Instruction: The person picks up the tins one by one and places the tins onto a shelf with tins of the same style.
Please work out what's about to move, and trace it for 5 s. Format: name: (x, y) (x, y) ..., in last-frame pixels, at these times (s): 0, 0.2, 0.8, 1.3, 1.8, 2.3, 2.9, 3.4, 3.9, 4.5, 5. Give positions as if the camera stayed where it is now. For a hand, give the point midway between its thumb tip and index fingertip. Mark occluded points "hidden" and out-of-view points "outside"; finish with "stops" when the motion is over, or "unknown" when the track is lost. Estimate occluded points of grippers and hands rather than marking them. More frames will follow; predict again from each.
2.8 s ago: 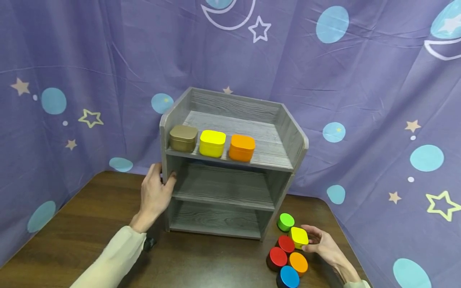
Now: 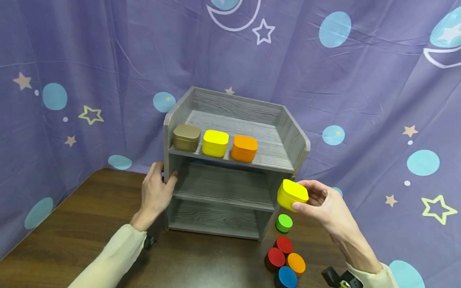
yellow square tin: (292, 195) (291, 184) (280, 163) (276, 155) stops
right hand: (289, 195) (287, 184) (276, 163) (275, 155) (273, 152) (269, 154) (280, 161) (289, 178) (295, 193) (296, 214) (293, 223)

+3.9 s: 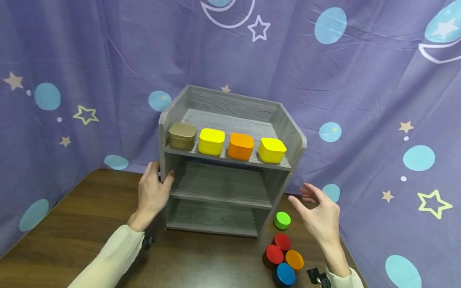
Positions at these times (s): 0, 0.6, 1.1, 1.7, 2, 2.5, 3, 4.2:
right hand: (292, 191) (294, 211) (291, 220) (285, 223) (283, 223) (279, 221) stops

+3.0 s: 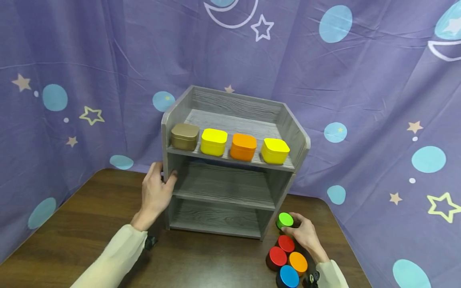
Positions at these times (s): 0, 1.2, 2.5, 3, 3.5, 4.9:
green round tin: (285, 222) (290, 219) (262, 218) (236, 203) (214, 191) (186, 183)
right hand: (281, 222) (283, 220) (257, 219) (231, 203) (210, 191) (180, 183)

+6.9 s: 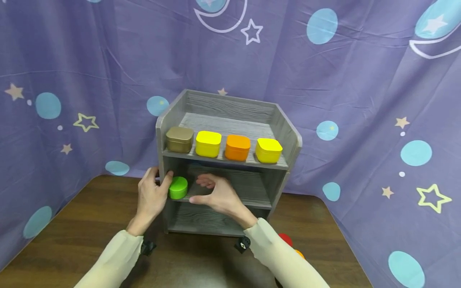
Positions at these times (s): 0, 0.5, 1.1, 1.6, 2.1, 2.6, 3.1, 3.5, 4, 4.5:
right hand: (189, 188) (208, 195) (230, 207) (254, 222) (275, 238) (286, 248) (292, 259) (293, 264) stops

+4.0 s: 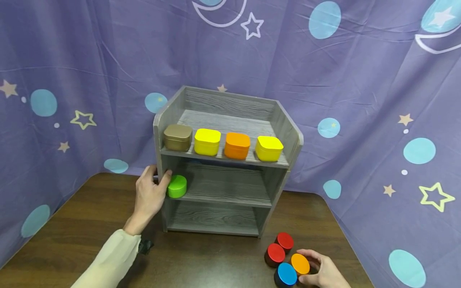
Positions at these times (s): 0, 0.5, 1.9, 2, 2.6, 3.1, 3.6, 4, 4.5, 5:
orange round tin: (300, 265) (299, 265) (293, 250) (292, 248) (279, 239) (258, 225) (238, 207) (227, 195) (211, 190) (203, 189)
right hand: (293, 265) (293, 265) (287, 249) (286, 247) (272, 239) (253, 226) (234, 208) (222, 197) (207, 190) (198, 189)

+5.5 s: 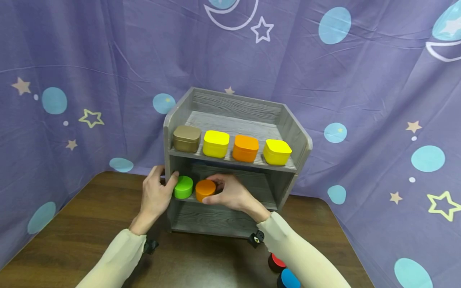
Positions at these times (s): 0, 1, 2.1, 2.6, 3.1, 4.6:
right hand: (200, 190) (198, 189) (243, 209) (258, 225) (276, 244) (283, 273)

